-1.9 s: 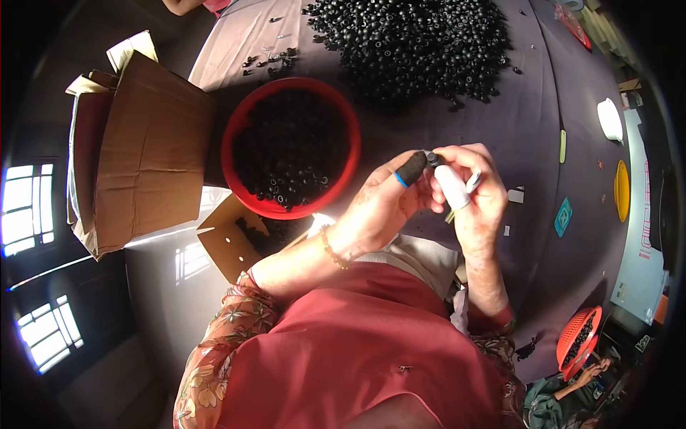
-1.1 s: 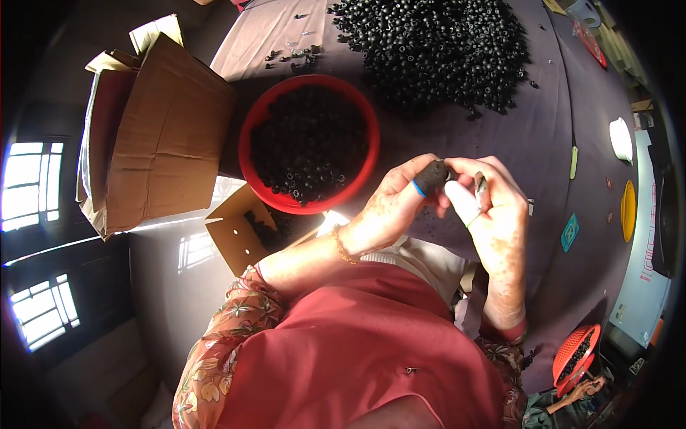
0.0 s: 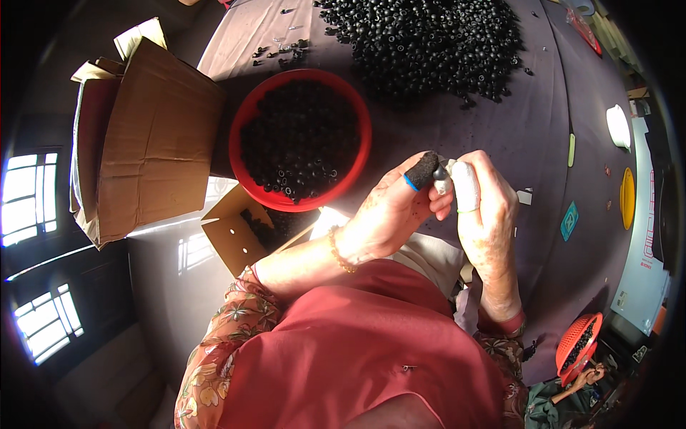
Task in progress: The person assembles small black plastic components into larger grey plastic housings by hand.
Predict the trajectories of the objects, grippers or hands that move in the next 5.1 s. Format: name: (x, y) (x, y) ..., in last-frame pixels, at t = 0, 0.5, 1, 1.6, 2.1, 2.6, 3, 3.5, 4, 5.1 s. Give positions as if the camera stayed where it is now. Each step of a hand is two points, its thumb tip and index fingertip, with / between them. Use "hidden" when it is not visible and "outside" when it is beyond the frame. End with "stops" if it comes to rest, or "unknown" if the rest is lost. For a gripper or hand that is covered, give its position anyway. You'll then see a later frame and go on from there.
small trimming knife with taped handle: (451, 167) (450, 171) (455, 178) (450, 186) (468, 172) (475, 160) (486, 123) (474, 98) (451, 169) (446, 164)
left hand: (429, 157)/(434, 186) (429, 158)/(433, 184) (431, 164)/(443, 176) (427, 162)/(439, 179) (425, 159)/(433, 183) (421, 159)/(426, 187) (297, 151)/(311, 122) (303, 164)/(318, 128) (434, 165)/(437, 165) (420, 150)/(430, 178)
right hand: (458, 162)/(454, 177) (457, 166)/(456, 178) (424, 184)/(457, 177) (432, 186)/(458, 191) (440, 177)/(449, 170) (447, 164)/(449, 168) (474, 126)/(478, 128) (461, 97)/(473, 100) (446, 172)/(451, 155) (452, 169)/(453, 165)

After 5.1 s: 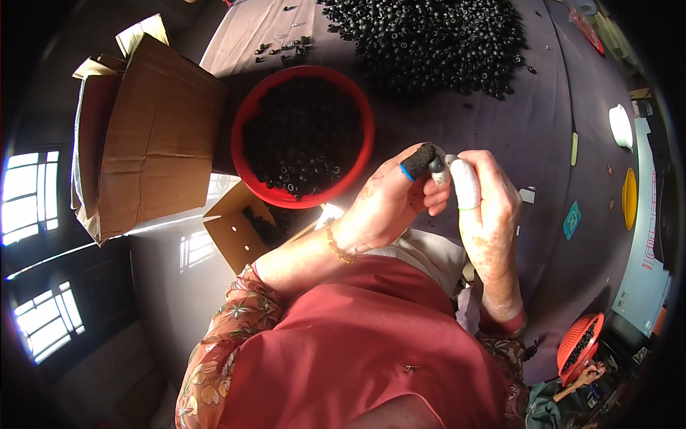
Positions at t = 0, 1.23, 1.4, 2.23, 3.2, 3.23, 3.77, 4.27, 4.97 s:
small trimming knife with taped handle: (450, 161) (450, 184) (470, 170) (428, 148) (469, 148) (467, 156) (454, 174) (467, 163) (450, 173)
small black plastic cap: (435, 165) (433, 169) (430, 168) (389, 173) hidden hidden hidden hidden hidden
small black plastic cap: hidden hidden hidden hidden (452, 140) (449, 147) (438, 161) (430, 159) (431, 175)
left hand: (424, 146)/(434, 174) (424, 156)/(433, 173) (421, 150)/(431, 173) (371, 168)/(381, 164) (416, 158)/(418, 151) (420, 160)/(425, 151) (430, 161)/(441, 158) (417, 146)/(436, 161) (419, 164)/(440, 170)
right hand: (457, 166)/(457, 162) (430, 181)/(453, 186) (454, 173)/(459, 178) (414, 149)/(430, 159) (457, 146)/(465, 133) (458, 152)/(464, 137) (440, 171)/(449, 153) (449, 167)/(457, 158) (415, 180)/(458, 177)

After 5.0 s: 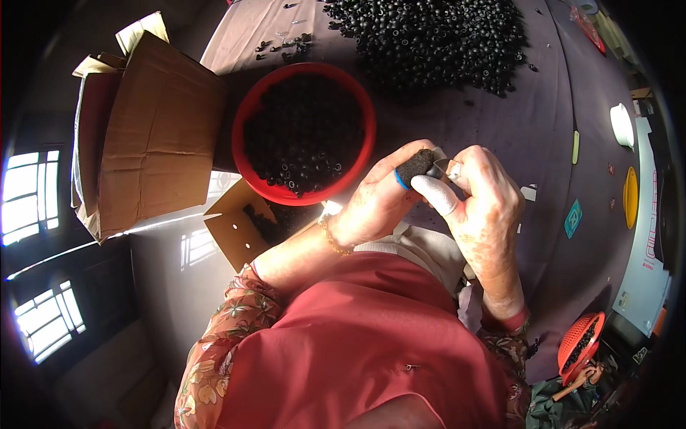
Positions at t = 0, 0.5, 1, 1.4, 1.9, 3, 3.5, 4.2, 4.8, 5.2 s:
small trimming knife with taped handle: (452, 169) (452, 171) (450, 174) (448, 172) (441, 186) (425, 173) (420, 168) (417, 181) (442, 89) (434, 85)
small black plastic cap: (433, 172) (433, 173) (432, 175) (430, 173) (426, 178) (396, 164) (399, 170) (397, 172) hidden hidden
left hand: (421, 161)/(441, 167) (420, 161)/(442, 168) (418, 163)/(442, 166) (416, 163)/(441, 164) (414, 162)/(433, 174) (376, 157)/(414, 156) (388, 149)/(406, 170) (387, 153)/(405, 173) (283, 151)/(291, 118) (347, 153)/(356, 135)
right hand: (417, 177)/(460, 174) (415, 178)/(457, 177) (414, 181)/(456, 177) (412, 178)/(456, 176) (407, 191)/(450, 185) (396, 180)/(425, 170) (390, 178)/(424, 165) (391, 187)/(425, 185) (429, 89)/(441, 96) (421, 89)/(432, 91)

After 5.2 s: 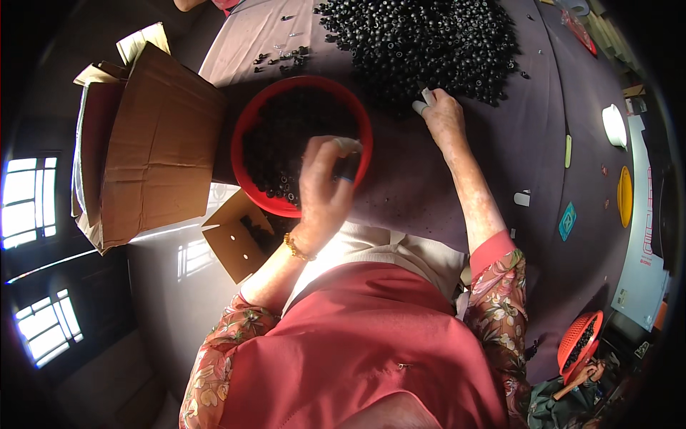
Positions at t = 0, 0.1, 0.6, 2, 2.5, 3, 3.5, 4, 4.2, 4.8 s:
small trimming knife with taped handle: (429, 97) (433, 101) (463, 182) (438, 175) (440, 183) (436, 186) (470, 178) (415, 172) (462, 129) (425, 102)
small black plastic cap: hidden hidden (439, 171) (424, 176) (424, 183) (425, 184) (422, 187) (371, 186) hidden hidden
left hand: (345, 166)/(354, 148) (360, 165)/(369, 152) (431, 177)/(438, 171) (409, 167)/(434, 170) (409, 175)/(429, 172) (410, 177)/(429, 177) (409, 172)/(425, 196) (359, 189)/(368, 179) (276, 166)/(286, 138) (324, 165)/(335, 147)
right hand: (416, 101)/(427, 102) (420, 107)/(430, 106) (439, 179)/(446, 166) (438, 178)/(447, 181) (410, 190)/(445, 186) (411, 192)/(443, 192) (454, 185)/(454, 191) (405, 177)/(418, 173) (450, 130)/(459, 131) (414, 110)/(425, 107)

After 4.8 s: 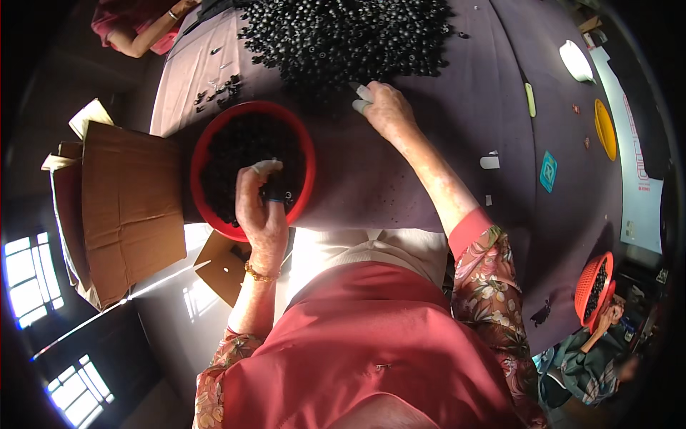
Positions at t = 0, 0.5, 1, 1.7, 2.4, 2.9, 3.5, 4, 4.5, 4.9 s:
small trimming knife with taped handle: (364, 93) (366, 158) (363, 173) (384, 178) (381, 154) (387, 177) (373, 182) (405, 171) (381, 173) (370, 171)
small black plastic cap: hidden (354, 165) (349, 169) (360, 175) (361, 165) (366, 181) (364, 185) (354, 189) (356, 180) (346, 179)
left hand: (272, 185)/(276, 167) (340, 178)/(350, 163) (336, 172)/(360, 162) (343, 167)/(366, 173) (341, 160)/(367, 159) (350, 170)/(375, 178) (348, 177)/(370, 176) (337, 173)/(356, 197) (351, 175)/(360, 193) (338, 181)/(356, 182)
right hand: (355, 105)/(365, 98) (357, 168)/(366, 155) (356, 178)/(362, 161) (366, 187)/(365, 166) (385, 158)/(383, 162) (366, 188)/(390, 180) (353, 197)/(385, 187) (382, 178)/(395, 181) (360, 185)/(371, 176) (354, 180)/(358, 176)

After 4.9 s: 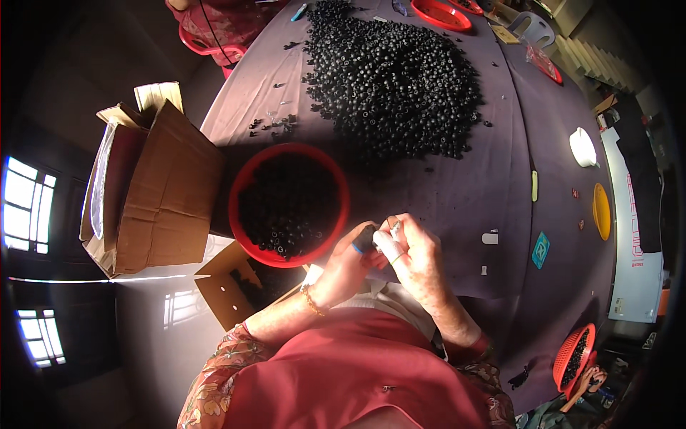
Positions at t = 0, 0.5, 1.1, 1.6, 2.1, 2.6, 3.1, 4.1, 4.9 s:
small trimming knife with taped handle: (396, 230) (406, 232) (398, 237) (399, 236) (397, 239) (400, 254) (393, 237) (386, 239) (413, 234)
left hand: (369, 232)/(382, 236) (374, 223)/(385, 237) (373, 220)/(391, 228) (374, 224)/(392, 229) (375, 225)/(390, 231) (371, 220)/(384, 239) (356, 228)/(373, 237) (363, 224)/(380, 231) (371, 224)/(380, 245)
right hand: (381, 234)/(386, 232) (391, 238)/(390, 231) (375, 243)/(403, 240) (375, 245)/(404, 242) (375, 246)/(402, 243) (381, 256)/(402, 252) (373, 243)/(387, 241) (368, 244)/(395, 242) (391, 238)/(406, 245)

